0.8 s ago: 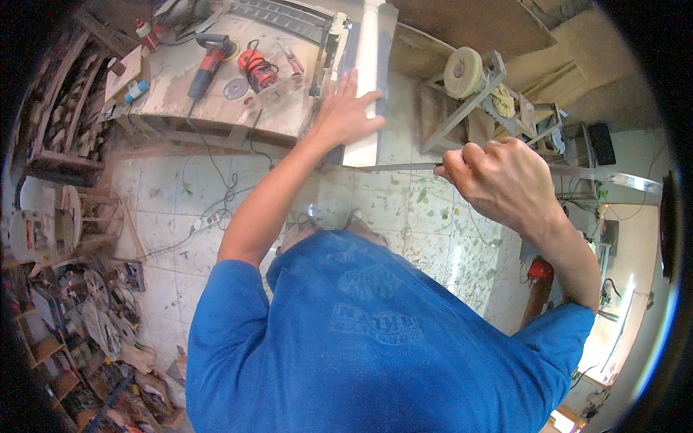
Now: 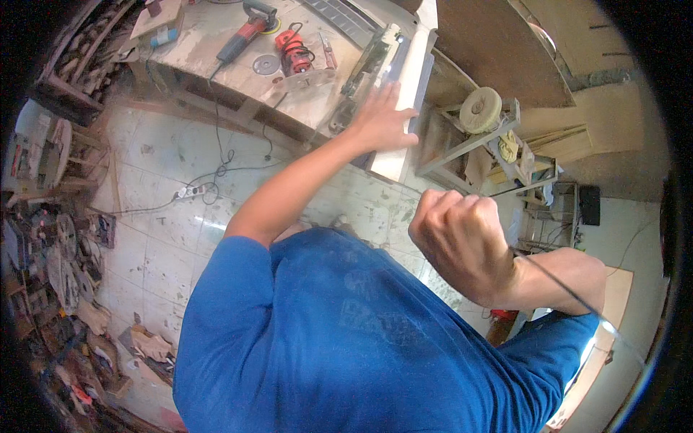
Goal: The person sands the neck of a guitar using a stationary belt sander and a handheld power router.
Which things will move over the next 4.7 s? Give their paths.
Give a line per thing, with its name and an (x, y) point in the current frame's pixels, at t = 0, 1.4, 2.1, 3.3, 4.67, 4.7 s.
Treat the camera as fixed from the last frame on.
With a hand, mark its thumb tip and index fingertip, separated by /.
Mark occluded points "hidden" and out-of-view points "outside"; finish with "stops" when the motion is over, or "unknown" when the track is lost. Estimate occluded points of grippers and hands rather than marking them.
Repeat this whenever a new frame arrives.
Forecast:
long steel ruler: (518, 254) (547, 252) (556, 180) (404, 265) (361, 266) (359, 264)
left hand: (413, 138)/(416, 109) (411, 137)/(414, 108) (411, 137)/(413, 109) (389, 120)/(403, 99) (249, 155)/(254, 154) (249, 165)/(254, 165)
right hand: (445, 215)/(454, 220) (464, 218)/(488, 224) (470, 185)/(487, 187) (403, 268)/(398, 282) (365, 271)/(366, 275) (363, 267)/(364, 273)

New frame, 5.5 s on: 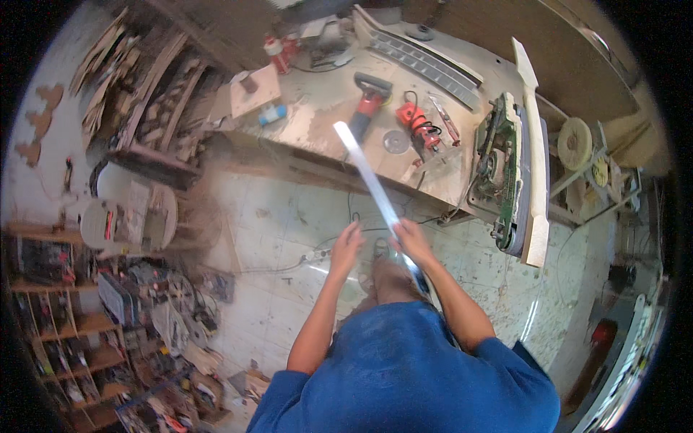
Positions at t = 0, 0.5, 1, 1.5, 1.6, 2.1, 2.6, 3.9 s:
long steel ruler: (383, 204) (325, 132) (331, 129) stops
red handheld trim router with clear base: (420, 128) (420, 128) (410, 132) (395, 156) (396, 169) (431, 255) (416, 282) (434, 278)
left hand: (355, 233)/(353, 226) (292, 326)/(285, 325) (318, 263)/(313, 259) (380, 202)/(371, 186) (379, 214)/(368, 201) (353, 293)/(351, 282) (338, 238)/(338, 241) (334, 311)/(350, 283)
right hand: (391, 225)/(388, 230) (330, 143)/(330, 144) (400, 137)/(414, 138) (386, 168)/(400, 146) (381, 181)/(399, 156) (414, 249)/(439, 240) (424, 275)/(436, 261) (444, 274)/(457, 260)

